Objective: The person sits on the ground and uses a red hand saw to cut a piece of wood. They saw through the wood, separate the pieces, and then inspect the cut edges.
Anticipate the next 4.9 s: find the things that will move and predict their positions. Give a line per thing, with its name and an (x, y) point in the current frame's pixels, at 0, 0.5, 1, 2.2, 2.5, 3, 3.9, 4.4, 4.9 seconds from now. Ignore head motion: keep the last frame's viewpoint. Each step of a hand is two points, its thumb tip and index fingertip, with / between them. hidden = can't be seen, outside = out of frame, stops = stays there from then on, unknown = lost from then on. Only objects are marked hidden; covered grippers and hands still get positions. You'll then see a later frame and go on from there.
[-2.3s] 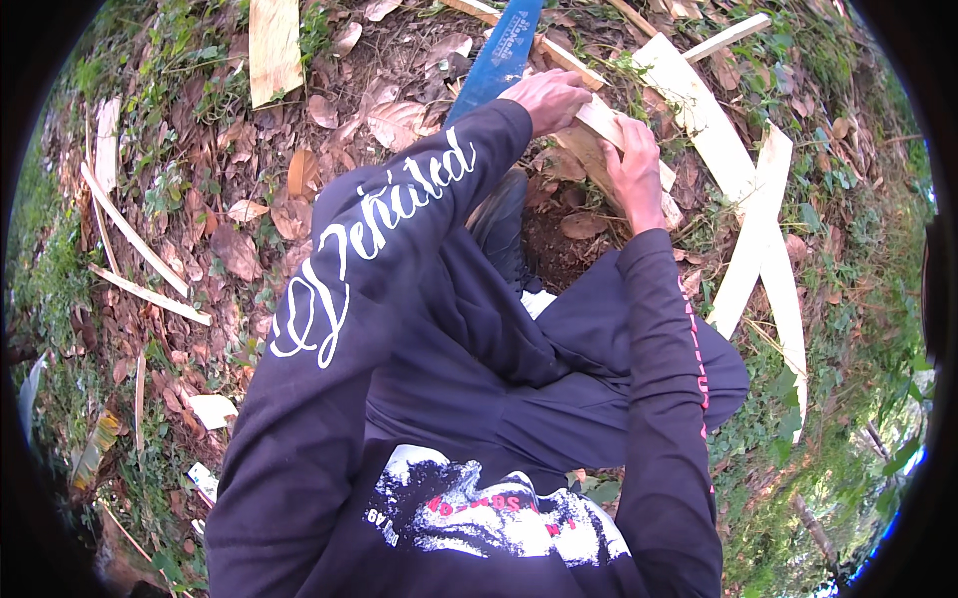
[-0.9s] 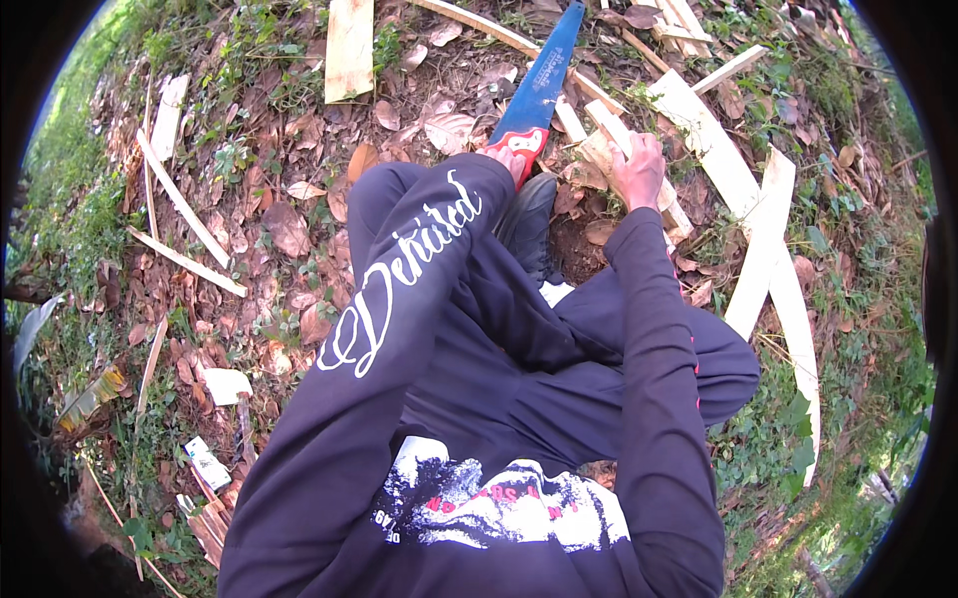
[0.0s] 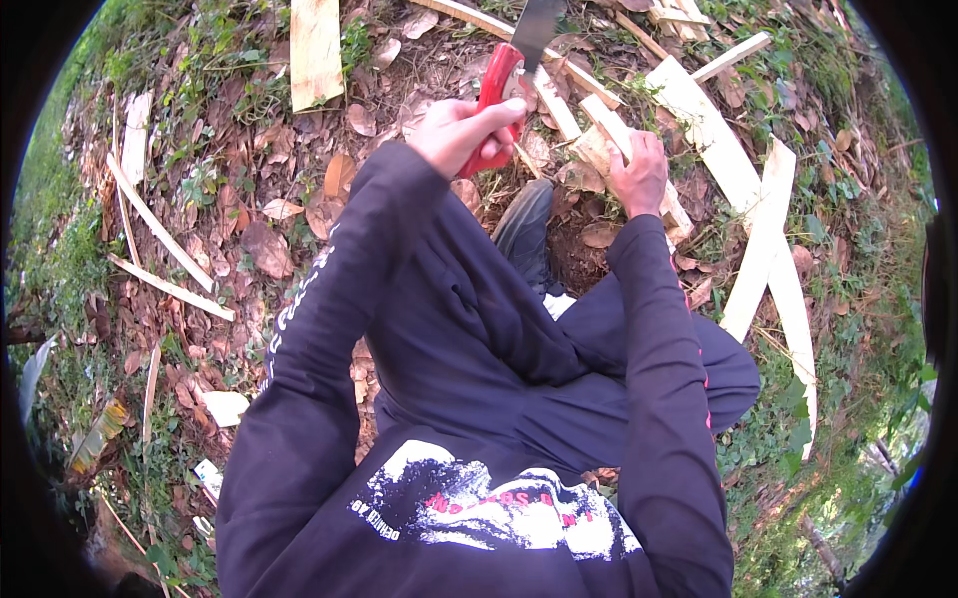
hand saw with red handle and blue blade: (518, 54) (592, 109) (595, 122) (584, 136) (604, 122) (579, 141) (584, 134) (624, 115) (619, 114)
left hand: (505, 104)/(506, 134) (561, 122)/(525, 159) (567, 141)/(527, 172) (553, 161)/(507, 189) (580, 141)/(538, 165) (547, 169)/(506, 188) (554, 165)/(508, 187) (594, 142)/(562, 142) (596, 137)/(545, 153)

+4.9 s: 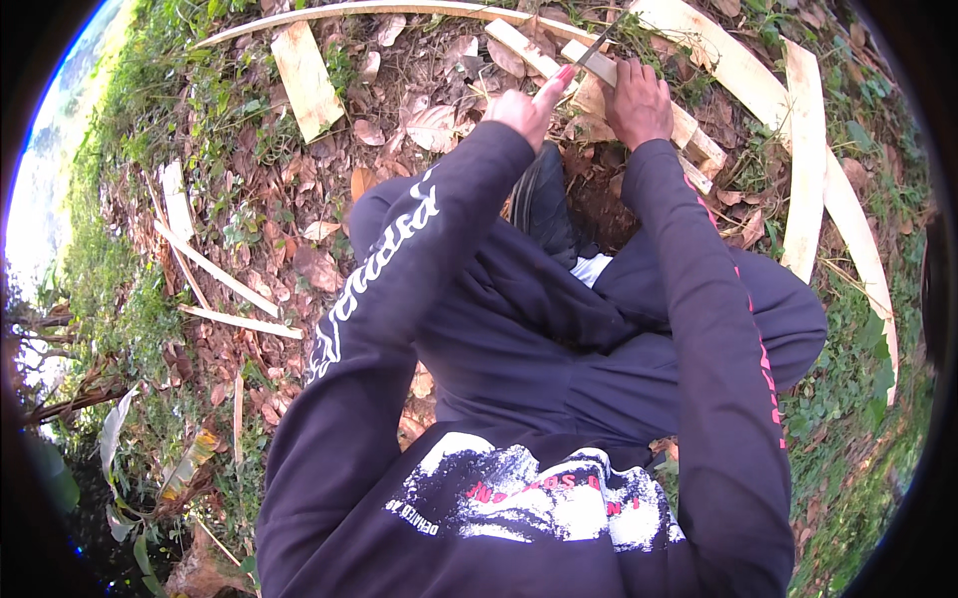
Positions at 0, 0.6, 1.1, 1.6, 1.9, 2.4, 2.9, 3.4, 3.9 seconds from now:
hand saw with red handle and blue blade: (587, 54) (564, 78) (578, 59) (588, 38) (558, 83) (381, 74) (385, 88) (425, 79) (432, 76)
short thin wooden strip: hidden hidden hidden hidden hidden (659, 90) (712, 149) stops
left hand: (563, 84)/(525, 117) (523, 122)/(512, 130) (551, 103)/(530, 105) (566, 74)/(537, 84) (510, 137)/(513, 119) (401, 125)/(400, 153) (418, 128)/(418, 147) (482, 135)/(467, 149) (487, 136)/(478, 155)
right hand: (604, 83)/(620, 65) (602, 81)/(619, 64) (597, 85)/(614, 68) (591, 89)/(607, 69) (594, 92)/(612, 74) (631, 107)/(650, 89) (621, 163)/(641, 132) (648, 190)/(680, 166) (643, 201)/(679, 177)

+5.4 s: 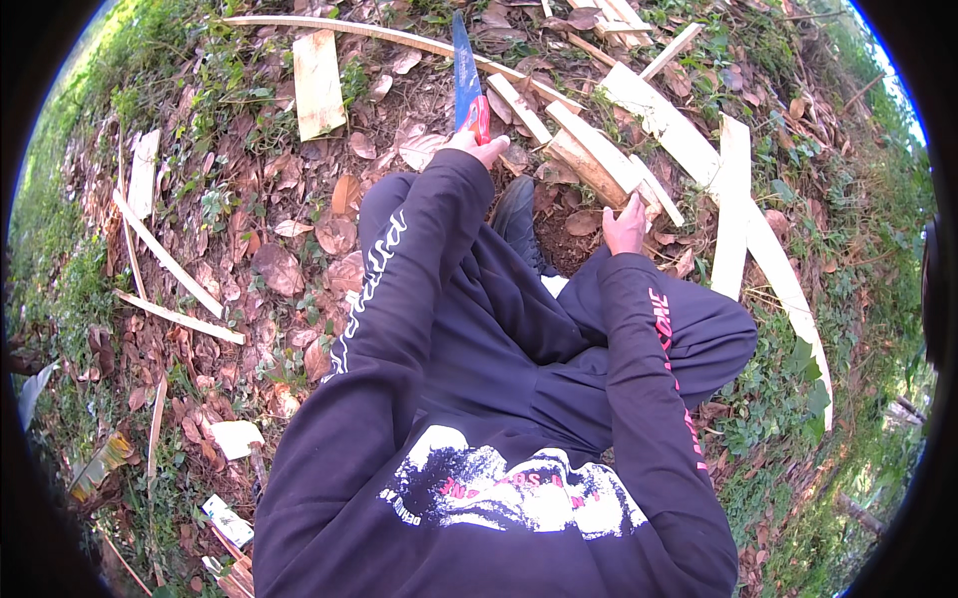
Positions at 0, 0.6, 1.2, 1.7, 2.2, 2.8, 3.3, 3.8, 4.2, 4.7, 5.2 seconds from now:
hand saw with red handle and blue blade: (467, 84) (467, 83) (471, 83) (470, 81) (527, 82) (565, 124) (603, 176) (738, 76) (686, 91) (614, 110) (575, 111)
thick pale wooden batten: (594, 145) (594, 145) (594, 145) (594, 145) (594, 145) (594, 145) (594, 145) (594, 145) (594, 145) (572, 133) (579, 138)
left hand: (507, 141)/(487, 154) (505, 142)/(490, 154) (506, 143)/(491, 154) (514, 145)/(494, 155) (548, 143)/(531, 148) (573, 145)/(553, 149) (626, 163)/(614, 157) (684, 217)/(655, 172) (659, 176)/(636, 158) (570, 157)/(557, 173) (542, 162)/(526, 179)
right hand: (607, 208)/(638, 192) (608, 208)/(637, 192) (608, 209)/(638, 192) (608, 206)/(638, 194) (667, 231)/(672, 227) (739, 503)/(741, 503) (717, 519)/(718, 517) (758, 450)/(756, 448) (763, 266)/(765, 262) (640, 154)/(647, 141) (609, 132)/(616, 110)

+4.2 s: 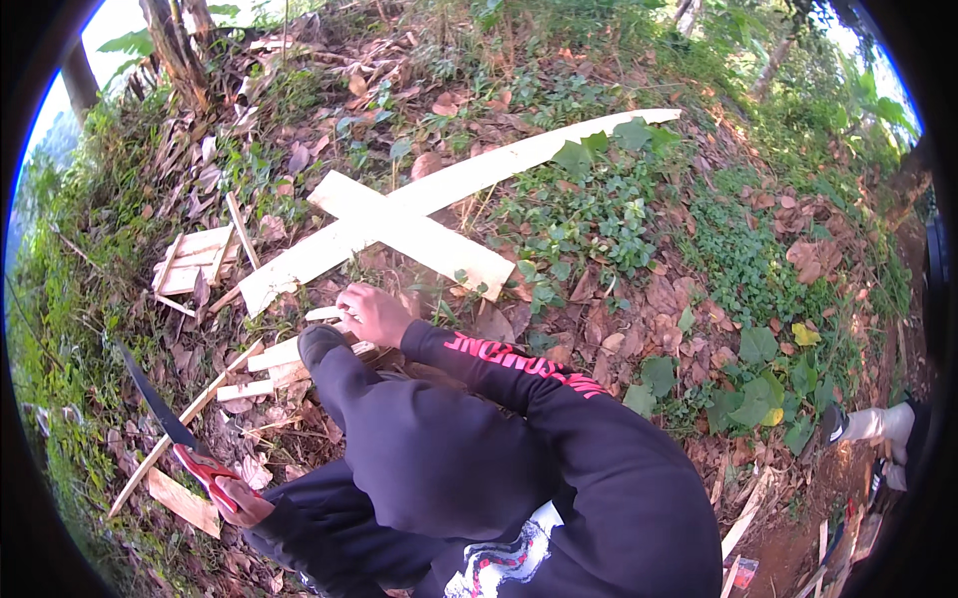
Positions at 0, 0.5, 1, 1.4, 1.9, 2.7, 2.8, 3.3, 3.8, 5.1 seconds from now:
hand saw with red handle and blue blade: (171, 425) (215, 412) (222, 424) (223, 438) (226, 434) (237, 437) (236, 435) (242, 449) (248, 459) (243, 452)
left hand: (211, 476)/(216, 461) (230, 473)/(246, 476) (243, 475)/(255, 484) (244, 484)/(257, 496) (244, 481)/(261, 489) (263, 484)/(273, 487) (263, 482)/(272, 485) (266, 494)/(278, 497) (273, 508)/(285, 511) (264, 503)/(277, 505)
right hand: (347, 316)/(347, 309) (275, 365)/(268, 350) (255, 383)/(240, 369) (252, 395)/(240, 383) (252, 393)/(236, 382) (256, 391)/(241, 378) stops

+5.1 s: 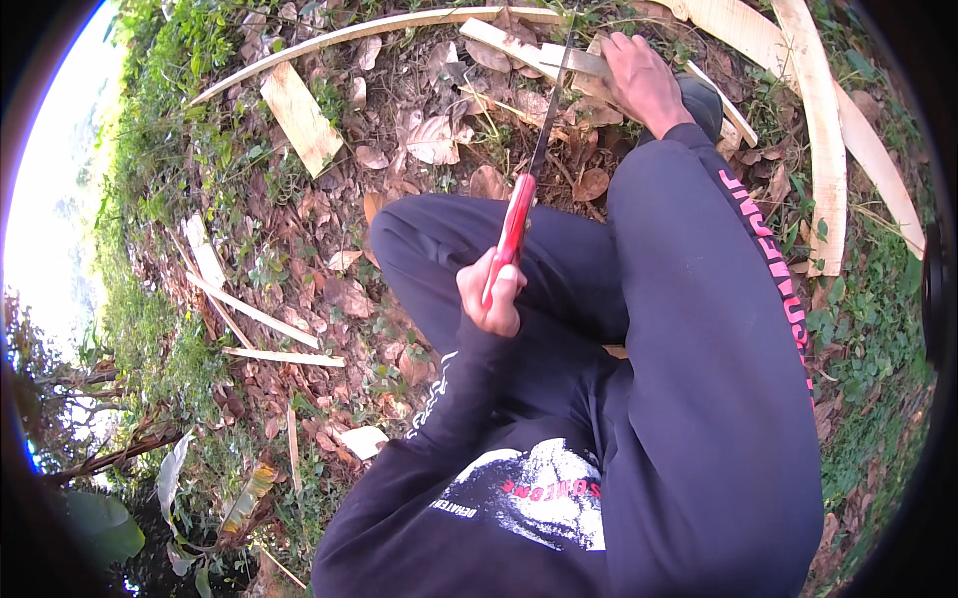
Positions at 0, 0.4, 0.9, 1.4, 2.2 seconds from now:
hand saw with red handle and blue blade: (539, 152) (534, 149) (568, 40) (567, 34) (558, 74)
left hand: (507, 263)/(519, 272) (509, 256)/(518, 271) (555, 109)/(565, 135) (562, 133)/(572, 152) (556, 166)/(562, 171)

